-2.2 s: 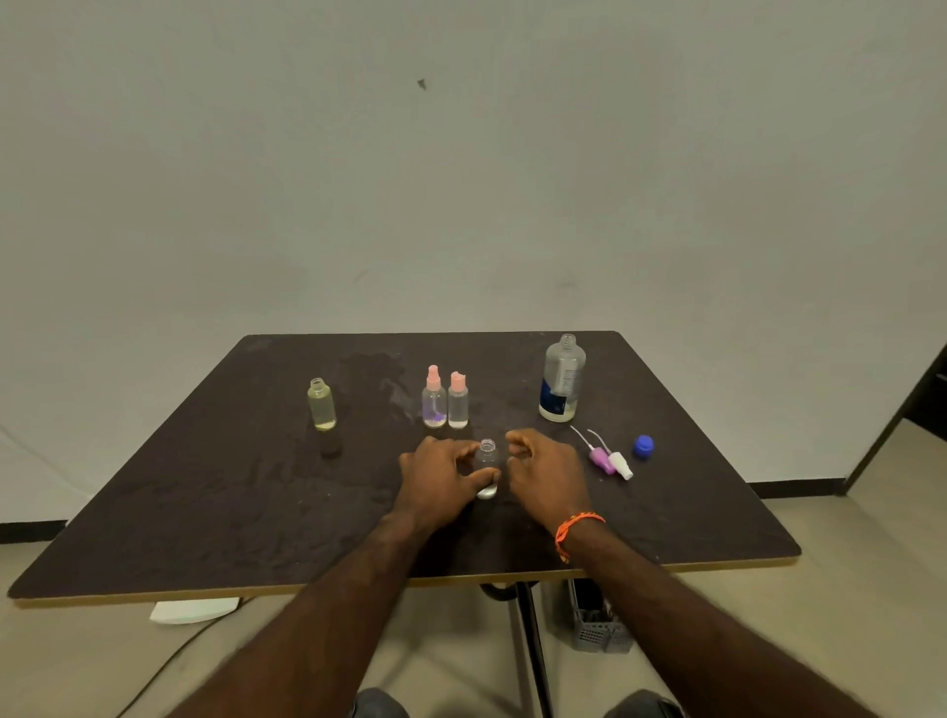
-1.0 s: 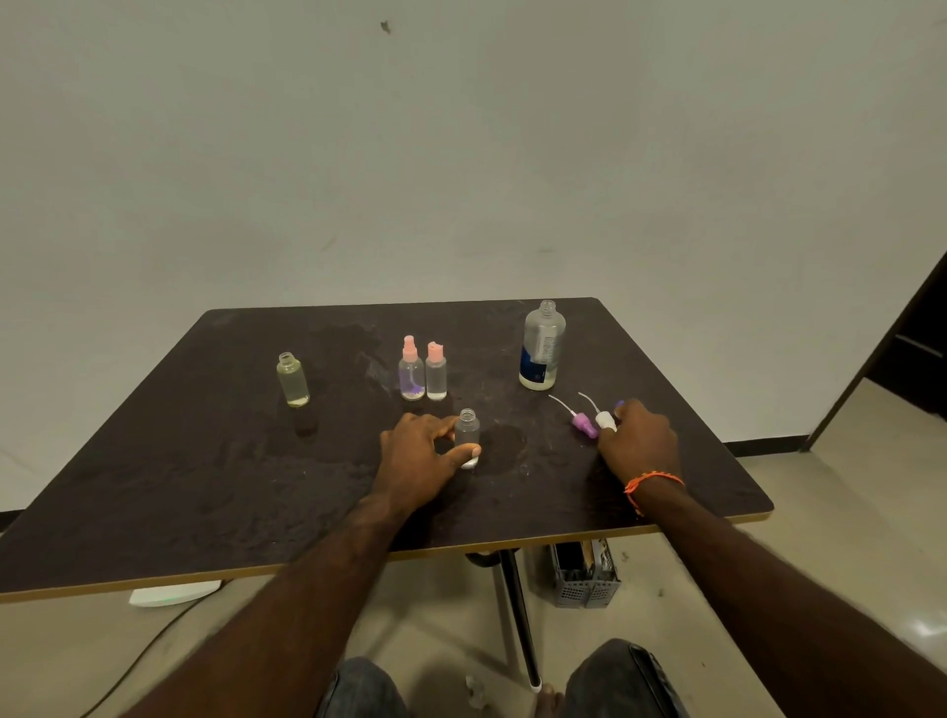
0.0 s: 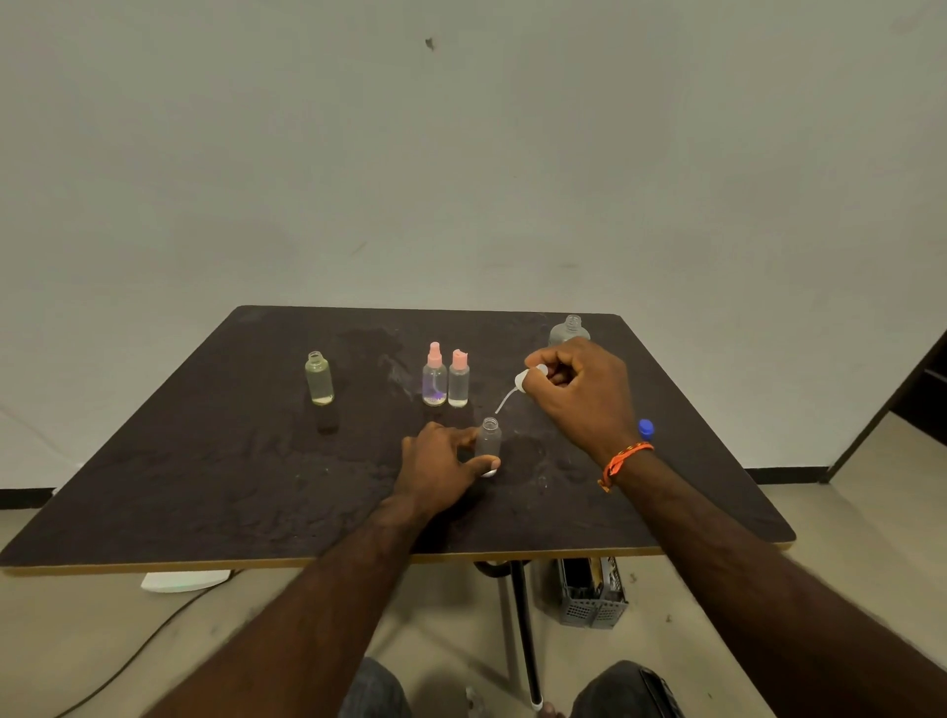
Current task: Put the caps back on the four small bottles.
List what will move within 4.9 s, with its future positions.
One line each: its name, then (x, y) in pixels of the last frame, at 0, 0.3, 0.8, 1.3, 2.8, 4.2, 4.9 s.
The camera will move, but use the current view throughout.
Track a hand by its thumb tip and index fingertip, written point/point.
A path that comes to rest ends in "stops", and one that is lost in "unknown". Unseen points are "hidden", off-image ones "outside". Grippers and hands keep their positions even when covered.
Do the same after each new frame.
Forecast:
small clear bottle: (488, 446) (489, 446) (488, 448) (485, 447) (486, 451) (406, 382) (409, 381)
white spray cap: (527, 379) (511, 395) (488, 415) (489, 414) (491, 414) (405, 354) (407, 350)
left hand: (496, 456)/(486, 428) (494, 455)/(483, 430) (494, 457)/(484, 440) (493, 457)/(481, 446) (492, 463)/(485, 449) (404, 393)/(395, 401) (327, 407)/(317, 397)
right hand: (530, 372)/(531, 366) (510, 390)/(506, 387) (484, 406)/(481, 407) (482, 424)/(487, 375) (481, 422)/(494, 391) (416, 411)/(399, 390) (375, 407)/(361, 376)

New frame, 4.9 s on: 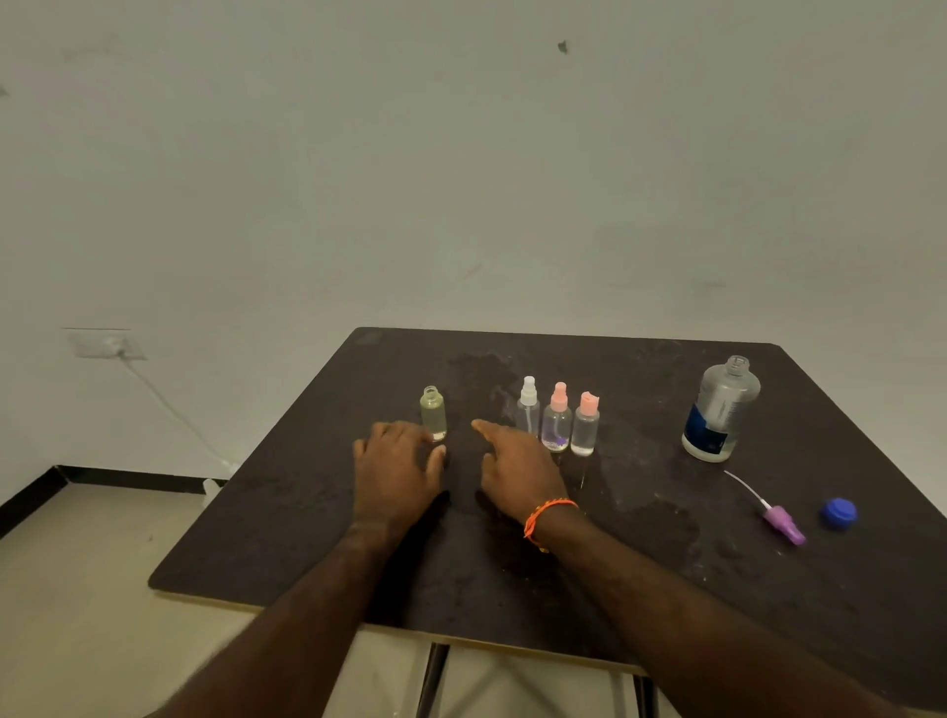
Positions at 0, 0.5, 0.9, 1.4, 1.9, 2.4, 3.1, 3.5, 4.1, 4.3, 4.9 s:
small yellowish bottle: (432, 413) (434, 417) (489, 462) (617, 520) (630, 513) stops
purple spray cap: (783, 523) (783, 523) (783, 523) (783, 523) (776, 518) (725, 467) (648, 470) (637, 477) (640, 475) stops
left hand: (441, 450)/(431, 438) (437, 421)/(434, 400) (501, 476)/(500, 452) (621, 531)/(616, 489) (635, 528)/(629, 485) (640, 529)/(632, 488) (642, 533)/(626, 497) (641, 536)/(623, 510) (642, 533)/(616, 502) (644, 535)/(621, 509) (640, 523)/(632, 496)
right hand: (493, 456)/(478, 418) (453, 450)/(450, 391) (506, 485)/(493, 444) (646, 528)/(631, 485) (771, 516)/(779, 506) (711, 472)/(708, 461) (640, 482)/(637, 467) (617, 497)/(648, 484) (627, 486)/(641, 439) (619, 493)/(647, 449) (634, 490)/(650, 434)

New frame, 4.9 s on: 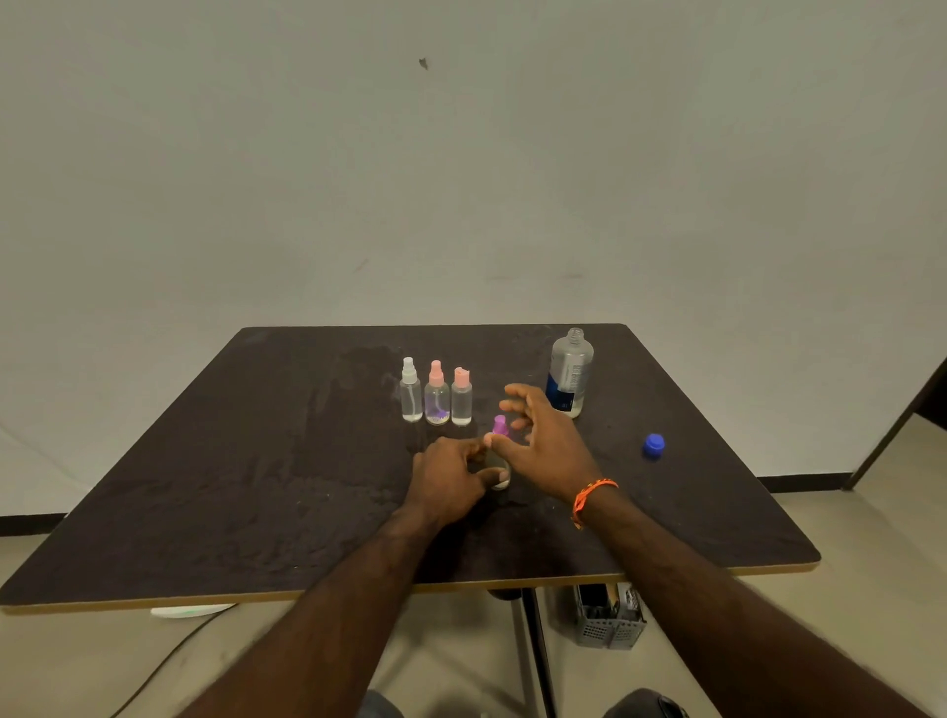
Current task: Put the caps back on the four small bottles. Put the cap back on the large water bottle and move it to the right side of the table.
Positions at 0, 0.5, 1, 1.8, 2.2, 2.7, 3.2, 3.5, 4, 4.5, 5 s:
small yellowish bottle: (497, 463) (499, 460) (497, 462) (391, 428) (386, 398) stops
purple spray cap: (500, 426) (500, 426) (501, 423) (389, 399) (384, 372) stops
large water bottle with blue label: (568, 375) (568, 375) (568, 375) (568, 375) (568, 375) (568, 375) (568, 375) (568, 375) (568, 375) (562, 390) (527, 444)
left hand: (503, 470)/(498, 450) (505, 474)/(497, 458) (509, 474)/(492, 453) (397, 439)/(397, 419) (388, 413)/(393, 400) (390, 415)/(388, 397) (394, 422)/(371, 386) (486, 440)/(463, 406) (579, 394)/(533, 349) (577, 394)/(548, 362) (552, 452)/(519, 403)
right hand: (491, 439)/(503, 393) (496, 434)/(507, 407) (491, 432)/(513, 416) (409, 433)/(395, 415) (397, 422)/(384, 401) (398, 418)/(386, 404) (453, 438)/(444, 421) (540, 446)/(539, 422) (590, 393)/(600, 357) (586, 401)/(589, 365) (559, 445)/(558, 406)

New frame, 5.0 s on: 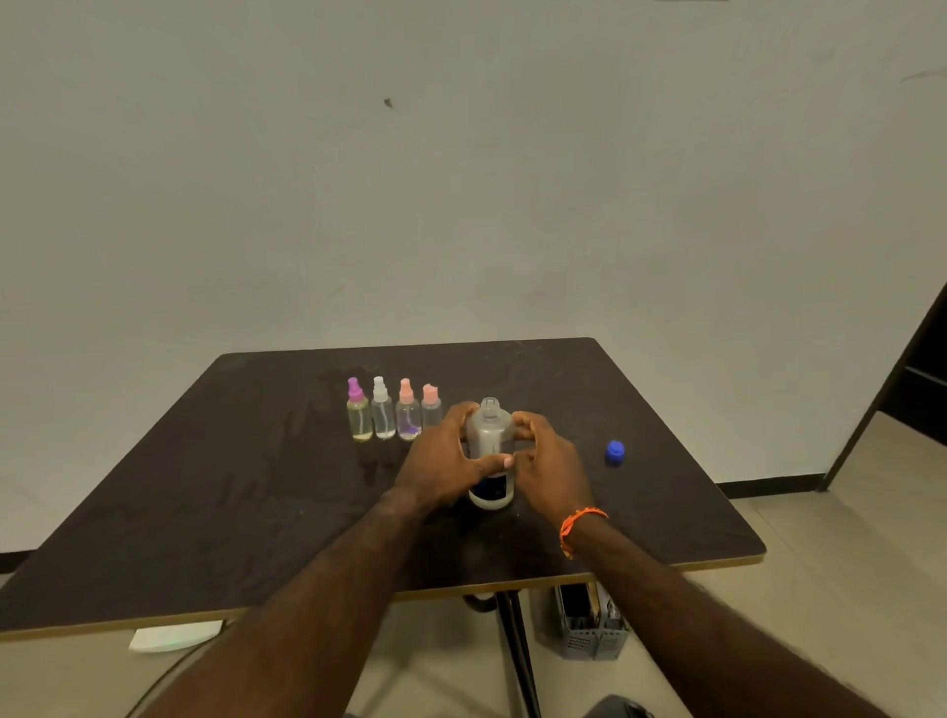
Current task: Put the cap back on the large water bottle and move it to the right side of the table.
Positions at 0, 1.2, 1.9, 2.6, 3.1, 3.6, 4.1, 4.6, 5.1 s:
blue bottle cap: (614, 450) (567, 436) (495, 399) stops
left hand: (512, 460)/(482, 415) (507, 464)/(488, 430) (511, 466)/(488, 435) (510, 468)/(486, 436) (510, 469)/(484, 440) stops
right hand: (520, 454)/(518, 417) (555, 441)/(556, 427) (489, 404)/(482, 386) (483, 418)/(504, 406) (471, 408)/(502, 397) (478, 408)/(497, 392) (486, 408)/(493, 392) (481, 408)/(496, 389) (480, 410)/(497, 384)

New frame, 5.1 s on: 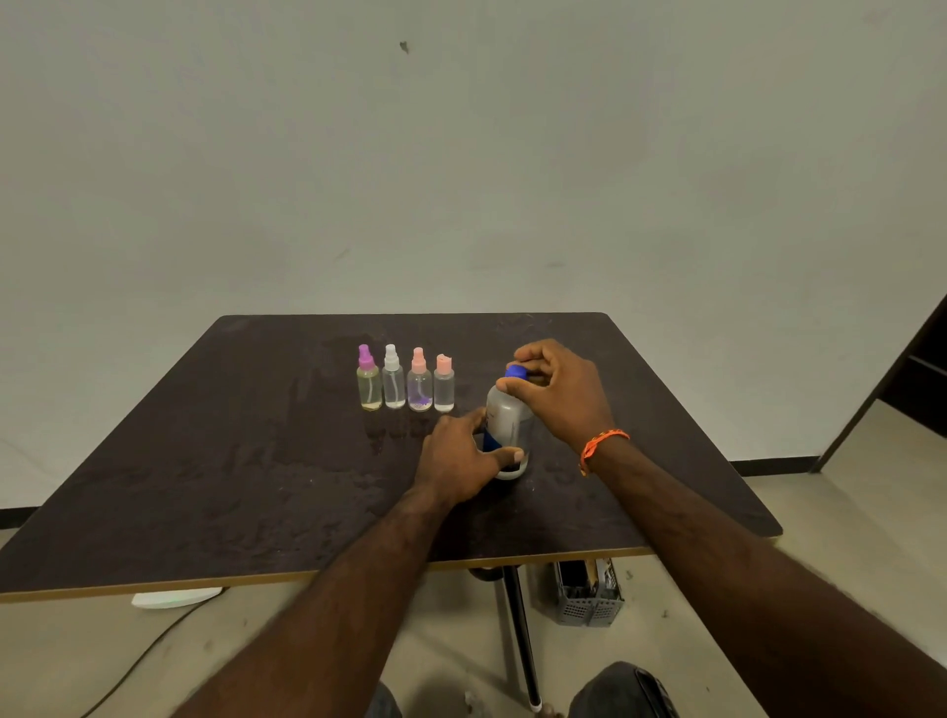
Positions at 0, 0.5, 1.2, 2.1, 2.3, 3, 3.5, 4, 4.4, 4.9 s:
small clear bottle: (394, 386) (394, 386) (394, 386) (394, 386) (393, 383) (342, 349) (334, 321) stops
white spray cap: (391, 357) (391, 357) (391, 357) (391, 357) (389, 354) (337, 323) (328, 297) stops
small yellowish bottle: (368, 386) (368, 386) (368, 386) (368, 386) (370, 382) (322, 352) (315, 323) stops
purple spray cap: (365, 355) (365, 355) (365, 355) (365, 355) (365, 354) (317, 326) (310, 300) stops
small bottle with pink spray cap: (419, 382) (419, 382) (419, 382) (419, 382) (417, 380) (362, 344) (351, 317) stops
small bottle with pink flip cap: (444, 383) (444, 383) (444, 383) (444, 383) (440, 380) (383, 344) (371, 318) stops
large water bottle with blue label: (507, 425) (521, 421) (581, 415) stops
blue bottle cap: (515, 372) (529, 369) (595, 364) stops
left hand: (527, 453)/(499, 417) (540, 449)/(520, 412) (548, 442)/(527, 390) (391, 405)/(356, 368) (391, 396)/(381, 374) (347, 357)/(344, 352) (340, 331)/(339, 321) (337, 345)/(287, 320) (388, 431)/(361, 366) (458, 472)/(424, 391)
right hand: (501, 383)/(519, 357) (528, 430)/(541, 387) (593, 414)/(624, 385) (430, 414)/(459, 359) (417, 405)/(429, 368) (366, 360)/(367, 341) (351, 332)/(355, 318) (365, 340)/(395, 309) (411, 400)/(411, 356) (464, 453)/(467, 410)

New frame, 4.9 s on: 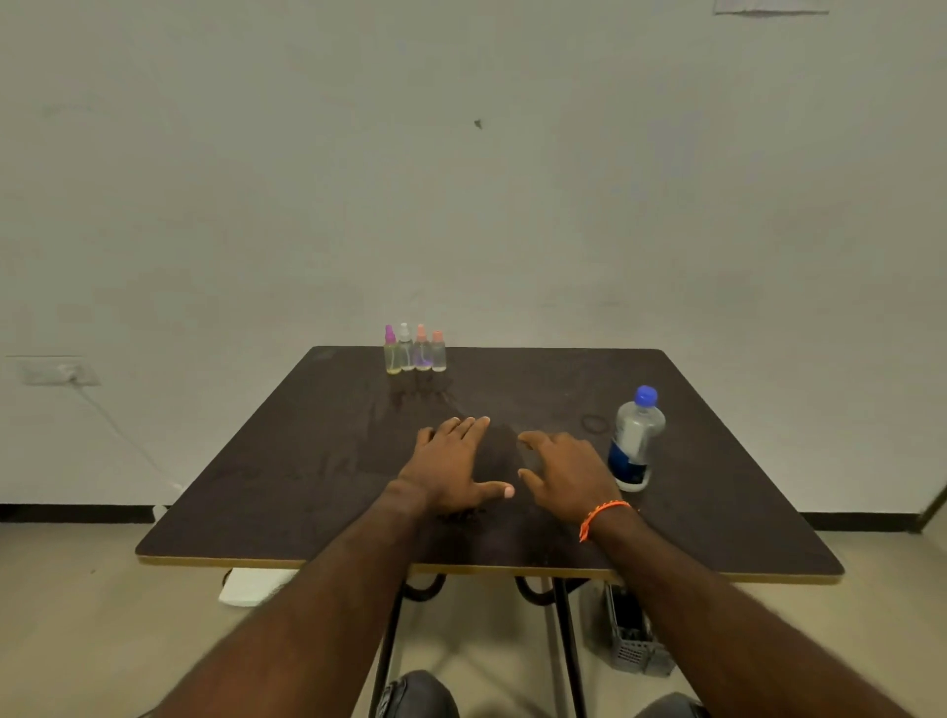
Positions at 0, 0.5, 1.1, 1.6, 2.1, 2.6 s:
large water bottle with blue label: (635, 443) (635, 443) (625, 443) (631, 373) (615, 352) (617, 347)
blue bottle cap: (645, 395) (645, 395) (639, 394) (641, 325) (622, 313) (624, 309)
left hand: (516, 487)/(487, 415) (623, 480)/(595, 399) (622, 446)/(615, 401) (627, 367)/(627, 339) (614, 351)/(606, 332) (614, 352)/(597, 329)
right hand: (521, 470)/(525, 433) (641, 466)/(662, 430) (629, 455)/(655, 411) (636, 375)/(645, 343) (620, 351)/(635, 324) (629, 358)/(639, 336)

